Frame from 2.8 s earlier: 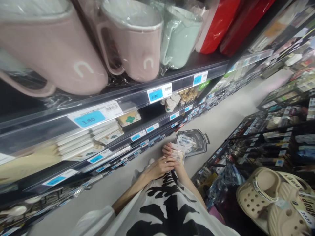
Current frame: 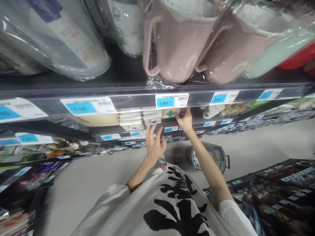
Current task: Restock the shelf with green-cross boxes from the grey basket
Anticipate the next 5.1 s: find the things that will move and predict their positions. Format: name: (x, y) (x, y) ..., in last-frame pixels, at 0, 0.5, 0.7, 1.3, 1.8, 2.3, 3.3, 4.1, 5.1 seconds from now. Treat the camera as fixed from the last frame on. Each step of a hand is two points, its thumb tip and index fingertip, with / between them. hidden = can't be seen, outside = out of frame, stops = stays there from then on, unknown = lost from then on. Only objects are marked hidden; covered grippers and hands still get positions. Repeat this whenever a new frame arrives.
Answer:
left hand: (163, 137)/(164, 128) (162, 133)/(163, 122) (163, 134)/(163, 123) (164, 132)/(165, 121) (164, 131)/(163, 120) (164, 132)/(164, 120) (165, 137)/(167, 129) (176, 129)/(175, 120) (176, 130)/(176, 123)
right hand: (174, 112)/(181, 108) (174, 112)/(180, 109) (174, 112)/(181, 109) (179, 111)/(185, 109) (161, 120)/(161, 116) (159, 117)/(158, 117) (175, 116)/(180, 112) (179, 107)/(177, 110) (181, 104)/(177, 105)

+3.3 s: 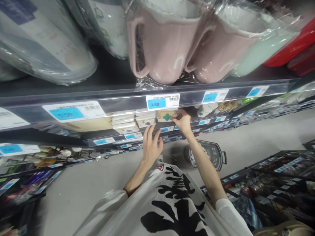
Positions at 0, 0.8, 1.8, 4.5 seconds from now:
left hand: (160, 138)/(162, 130) (171, 129)/(170, 120) (171, 130)/(171, 123) (184, 167)/(185, 167)
right hand: (169, 116)/(174, 112) (172, 107)/(171, 110) (174, 104)/(171, 105) (203, 160)/(204, 159)

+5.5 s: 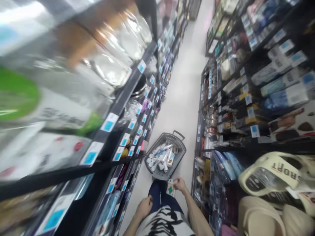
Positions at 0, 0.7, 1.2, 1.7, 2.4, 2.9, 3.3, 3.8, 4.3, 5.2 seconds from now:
green-cross box: (171, 188) outside outside outside outside outside outside hidden hidden hidden
left hand: (150, 203)/(153, 202) outside outside outside unknown

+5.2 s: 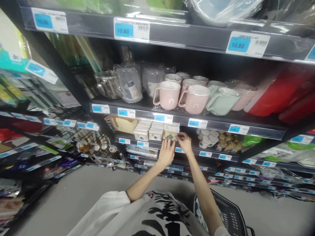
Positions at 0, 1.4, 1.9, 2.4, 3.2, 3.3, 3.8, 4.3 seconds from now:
left hand: (173, 151)/(175, 140) (161, 203)/(166, 209) unknown
right hand: (177, 136)/(178, 134) (160, 189)/(156, 192) (165, 195)/(162, 198) (196, 206)/(193, 204) outside outside (217, 229)/(219, 232) (216, 230)/(216, 234)

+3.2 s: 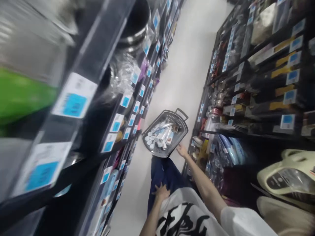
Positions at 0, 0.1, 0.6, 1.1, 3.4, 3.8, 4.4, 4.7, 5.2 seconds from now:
green-cross box: hidden hidden (175, 129) (175, 129) outside outside outside outside outside
left hand: (169, 190)/(166, 185) (168, 190)/(165, 183) (162, 174)/(164, 164) (159, 174)/(163, 164) outside outside outside outside outside
right hand: (177, 148)/(177, 144) (177, 146)/(176, 142) (171, 136)/(173, 133) (172, 132)/(174, 131) unknown

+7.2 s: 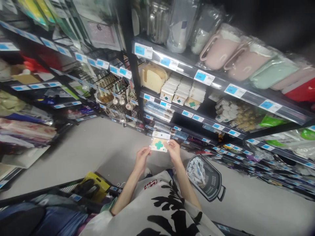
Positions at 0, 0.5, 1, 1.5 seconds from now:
green-cross box: (160, 142) (162, 145) (199, 107) (193, 105)
left hand: (150, 148)/(150, 151) (153, 149)/(151, 149) (154, 160)/(153, 159) (146, 161)/(147, 161)
right hand: (163, 144)/(166, 143) (165, 150)/(169, 147) (201, 112)/(206, 115) (196, 107)/(199, 107)

